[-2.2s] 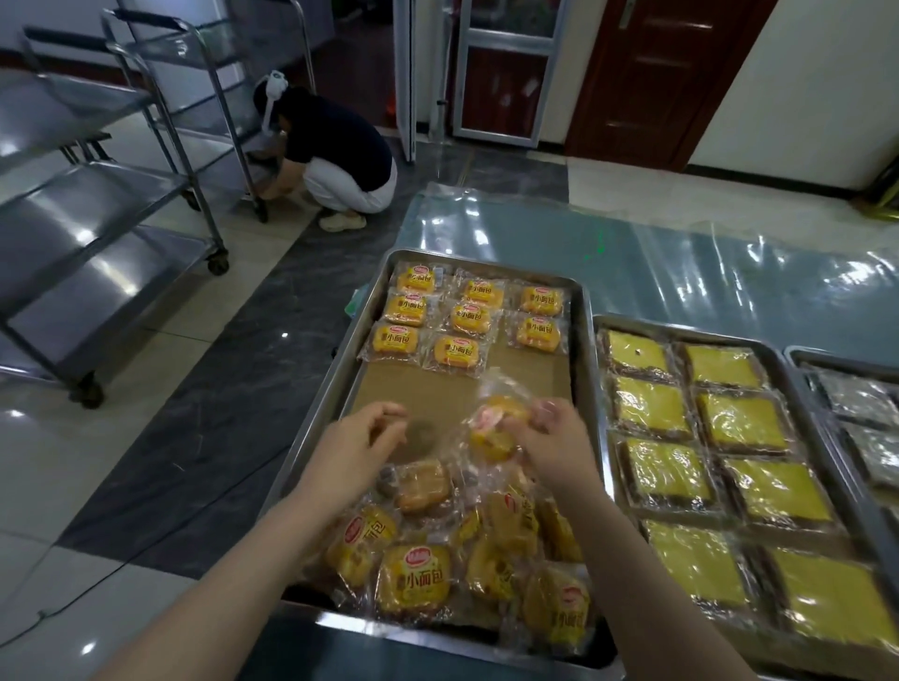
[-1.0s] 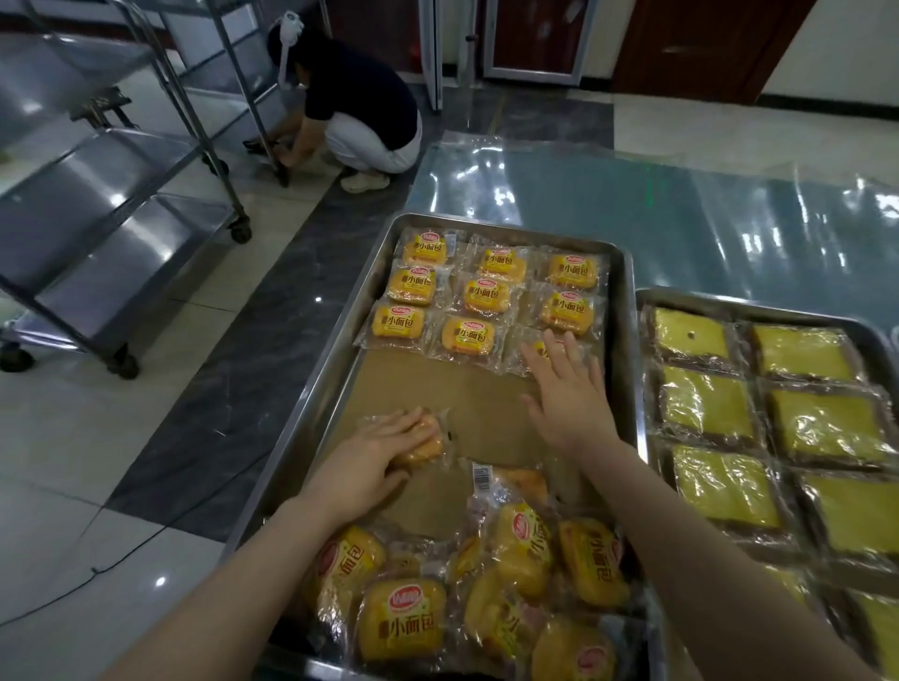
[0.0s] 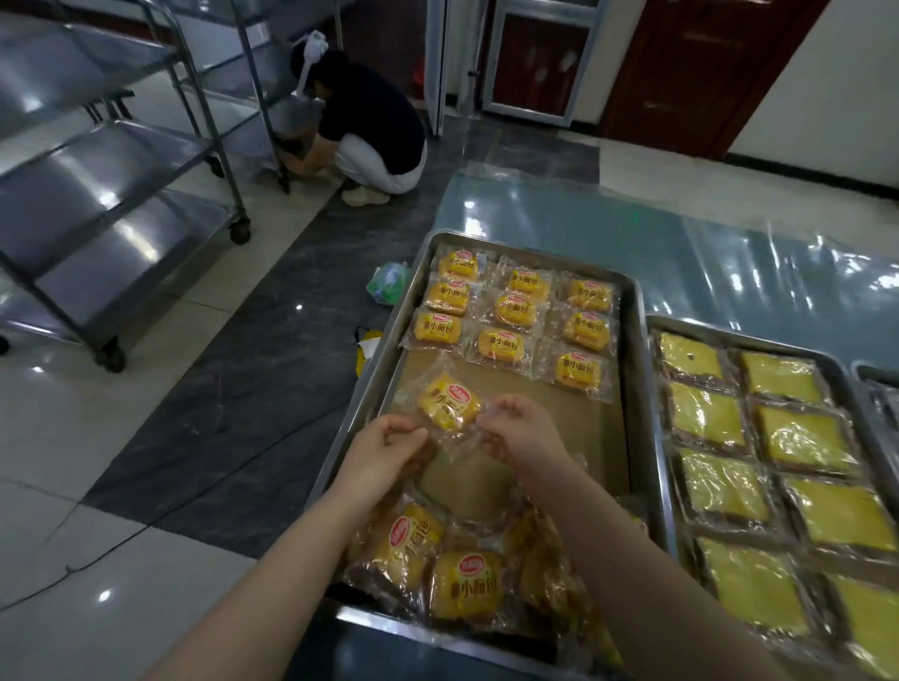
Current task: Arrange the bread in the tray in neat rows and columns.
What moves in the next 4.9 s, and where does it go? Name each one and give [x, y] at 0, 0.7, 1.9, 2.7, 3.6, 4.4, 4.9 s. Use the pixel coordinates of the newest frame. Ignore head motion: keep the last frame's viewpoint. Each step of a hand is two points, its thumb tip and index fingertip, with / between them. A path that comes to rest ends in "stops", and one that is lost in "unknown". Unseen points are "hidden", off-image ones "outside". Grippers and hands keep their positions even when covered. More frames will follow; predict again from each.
wrapped yellow bun: [447, 403] [422, 374] stops
wrapped yellow bun: hidden hidden [506, 407] [498, 406] [492, 388] stops
wrapped yellow bun: [405, 545] [405, 545] [405, 545] [405, 545] [405, 545] [412, 490] [412, 428]
wrapped yellow bun: [551, 521] [551, 521] [551, 521] [551, 521] [551, 521] [547, 488] [541, 430]
left hand: [425, 432]/[420, 427] [458, 422]/[453, 370] [451, 430]/[438, 367] [450, 430]/[439, 366] [433, 420]/[442, 359] [429, 501]/[424, 454] [424, 441]/[421, 390]
right hand: [473, 422]/[481, 412] [515, 417]/[517, 409] [500, 440]/[511, 389] [482, 393]/[512, 372] [485, 424]/[508, 364] [526, 508]/[535, 465] [531, 446]/[548, 403]

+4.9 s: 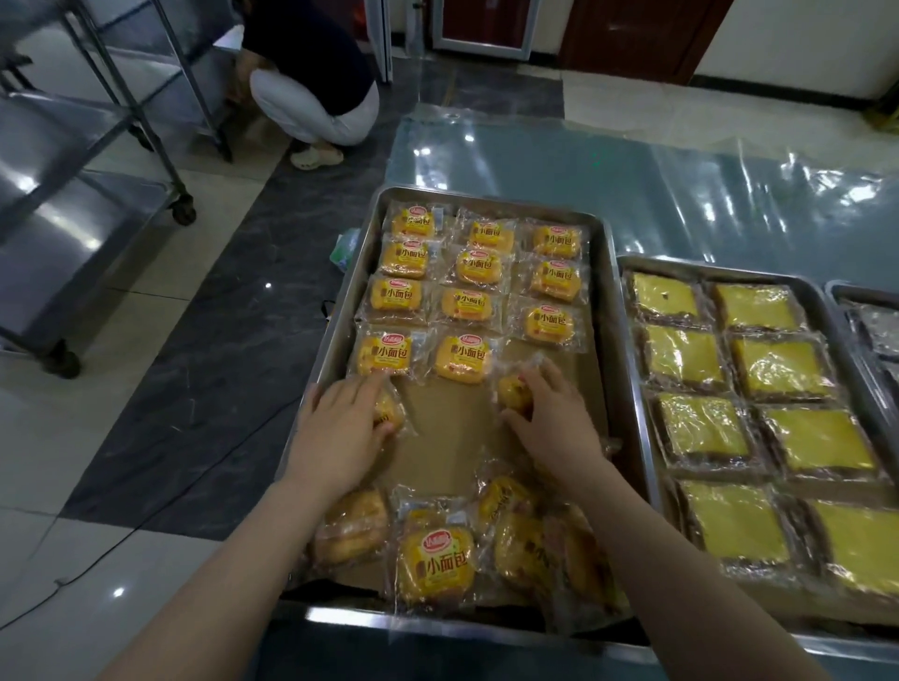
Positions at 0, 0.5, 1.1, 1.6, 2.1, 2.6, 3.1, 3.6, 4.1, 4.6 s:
wrapped yellow bun: [517, 392] [556, 379] [548, 365] [557, 368] stops
wrapped yellow bun: hidden [544, 454] [544, 454] [544, 454] [560, 453] [491, 422] [517, 433] [573, 442] [479, 414] [460, 412]
left hand: [391, 420]/[382, 367] [402, 430]/[407, 370] [369, 459]/[387, 409] [390, 467]/[399, 396] [394, 442]/[380, 373] [390, 484]/[405, 446] [385, 485]/[400, 445] [386, 485]/[402, 444] [400, 446]/[414, 414] [432, 398]/[419, 343]
right hand: [507, 410]/[521, 363] [544, 410]/[535, 366] [512, 400]/[514, 360] [418, 446]/[407, 405] [588, 460]/[567, 438] [497, 442]/[511, 413] [539, 452]/[540, 423] [573, 446]/[576, 411] [462, 420]/[489, 398] [443, 389]/[461, 338]

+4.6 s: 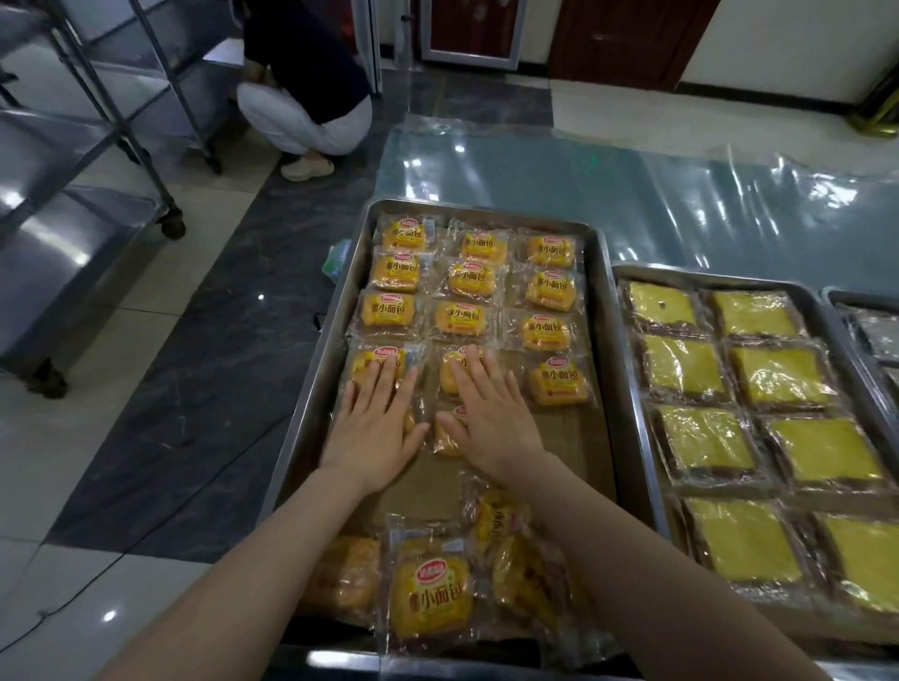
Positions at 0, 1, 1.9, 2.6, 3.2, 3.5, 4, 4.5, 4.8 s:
wrapped yellow bun: [527, 576] [527, 576] [630, 462] [563, 442] stops
wrapped yellow bun: [431, 595] [431, 595] [433, 512] [452, 496] [456, 530] [432, 552] [399, 543] [448, 515] [464, 519]
wrapped yellow bun: [499, 517] [499, 517] [499, 517] [499, 517] [499, 517] [526, 562] [562, 504] [549, 525] [548, 499]
left hand: [426, 417]/[413, 360] [416, 484]/[408, 422] [427, 510]/[437, 477] [434, 494]/[411, 440] [438, 510]/[409, 452] [411, 520]/[388, 475] [382, 512]/[367, 472] [428, 489]/[413, 454] [442, 500]/[420, 465]
right hand: [438, 408]/[456, 354] [516, 433]/[541, 372] [631, 438]/[620, 440] [562, 461]/[539, 411] [553, 480]/[539, 442] [541, 560]/[538, 528] [560, 495]/[537, 500] [548, 553]/[544, 503] [540, 528]/[544, 484]

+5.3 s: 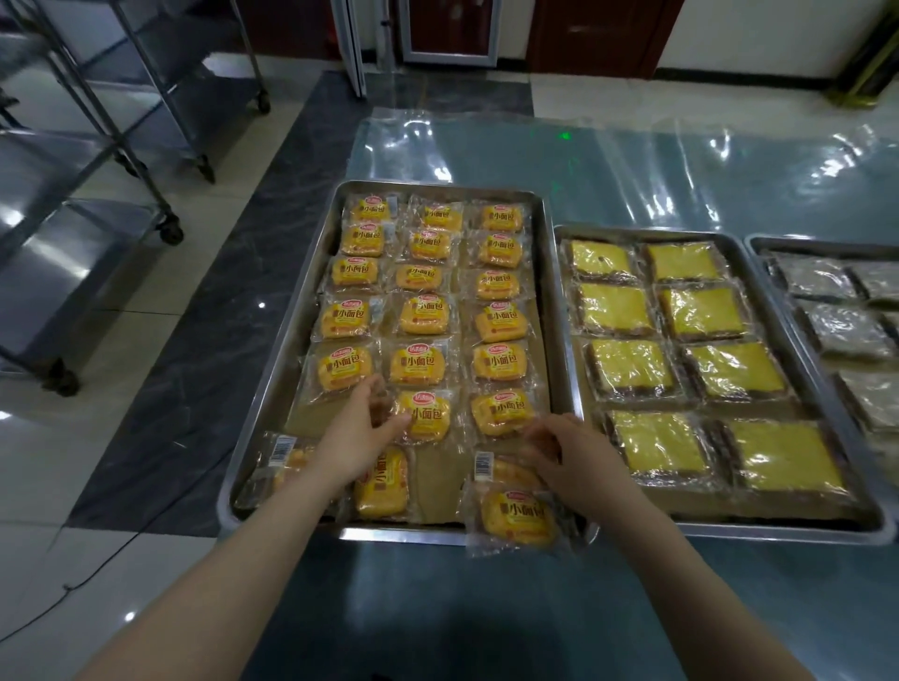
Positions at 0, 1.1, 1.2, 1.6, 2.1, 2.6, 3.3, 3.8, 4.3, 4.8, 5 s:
wrapped yellow bun: [517, 515] [585, 438] [591, 441] [536, 460] [501, 481] [522, 476] stops
wrapped yellow bun: [510, 472] [520, 499] [524, 490] [447, 486] [384, 449] [348, 443] [424, 453] [423, 461] [422, 469] [421, 478] [421, 478]
wrapped yellow bun: [382, 483] [382, 483] [382, 483] [382, 483] [382, 483] [382, 483] [382, 483] [353, 478] [339, 450] [323, 430] [313, 408]
wrapped yellow bun: [291, 470] [291, 470] [291, 470] [291, 470] [291, 470] hidden hidden [304, 478] [239, 431] [229, 431] [226, 430]
left hand: [410, 415]/[382, 368] [523, 514]/[534, 462] [533, 518]/[536, 452] [451, 505]/[469, 465] [376, 439]/[378, 424] [325, 424]/[338, 418] [331, 447]/[330, 409] [303, 486]/[306, 427] [242, 447]/[227, 402] [226, 435]/[217, 399] [222, 434]/[215, 398]
right hand: [518, 450]/[520, 440] [567, 458]/[607, 422] [572, 461]/[615, 424] [511, 486]/[533, 434] [484, 468]/[483, 435] [411, 431]/[420, 387] [427, 443]/[414, 412] [352, 470]/[331, 418] [359, 407]/[348, 377] [307, 454]/[309, 383] [297, 423]/[295, 345]

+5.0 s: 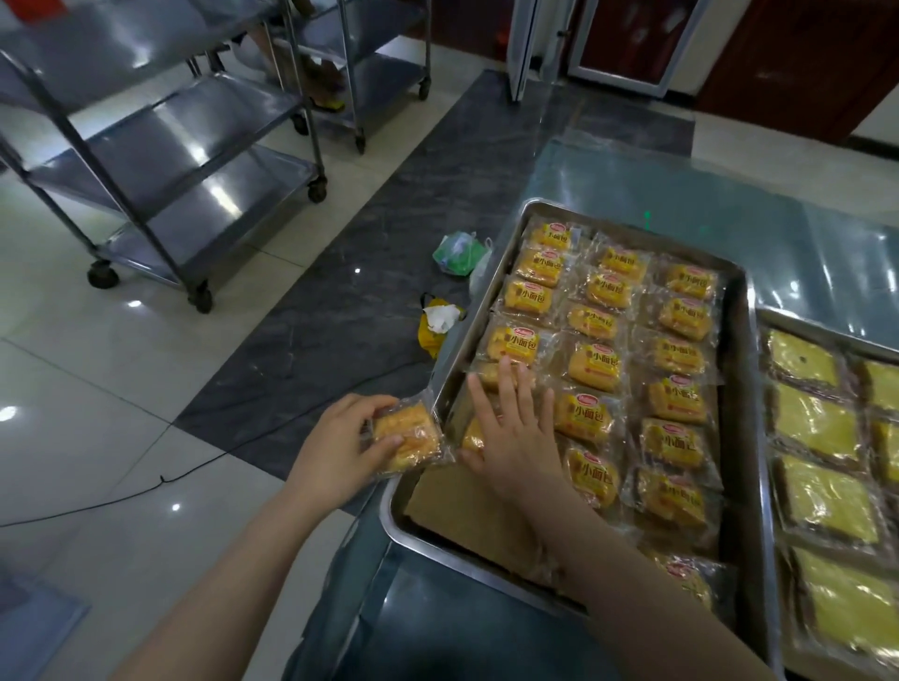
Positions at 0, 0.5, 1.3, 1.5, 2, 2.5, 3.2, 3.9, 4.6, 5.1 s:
wrapped yellow bun: [480, 435] [493, 425] [506, 434] [506, 434] [506, 434] [506, 436] [489, 452] [495, 455] [502, 458] [490, 452]
wrapped yellow bun: [407, 435] [454, 465] [507, 489] [503, 480] [481, 517] stops
left hand: [398, 436]/[398, 397] [453, 459]/[463, 416] [489, 490]/[490, 480] [483, 485]/[478, 476] [422, 465]/[433, 441] [524, 481]/[526, 411] [508, 507]/[514, 445] [544, 429]/[543, 372] [529, 482]/[519, 412] [514, 518]/[516, 447]
right hand: [454, 441]/[479, 366] [504, 443]/[503, 396] [509, 480]/[528, 442] [521, 493]/[532, 477] [488, 467]/[466, 478] [559, 429]/[544, 422] [502, 433]/[492, 385] [553, 427]/[577, 382] [579, 472]/[600, 419] [540, 539]/[572, 474]

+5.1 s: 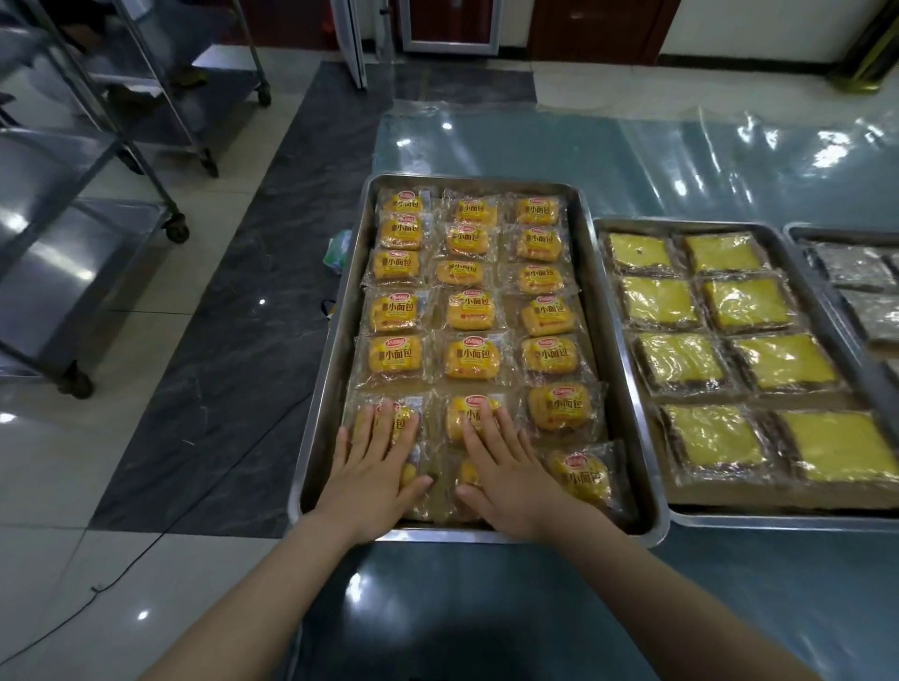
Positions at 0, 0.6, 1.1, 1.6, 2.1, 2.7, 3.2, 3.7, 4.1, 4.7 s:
wrapped yellow bun: [579, 475] [565, 476] [567, 487] [562, 488] [555, 487] [573, 490] [573, 490] [573, 490] [573, 490] hidden
left hand: [428, 472]/[411, 408] [422, 461]/[409, 402] [420, 459]/[411, 403] [421, 460]/[412, 404] [423, 461]/[415, 402] [444, 380]/[437, 335] [441, 391]/[436, 342] [439, 334]/[430, 295] [436, 337]/[425, 296] [443, 281]/[428, 254]
right hand: [455, 481]/[468, 414] [552, 441]/[561, 385] [540, 443]/[546, 424] [534, 443]/[553, 396] [528, 462]/[527, 413] [477, 373]/[476, 331] [490, 375]/[493, 328] [506, 326]/[510, 295] [470, 341]/[468, 307] [448, 305]/[454, 276]

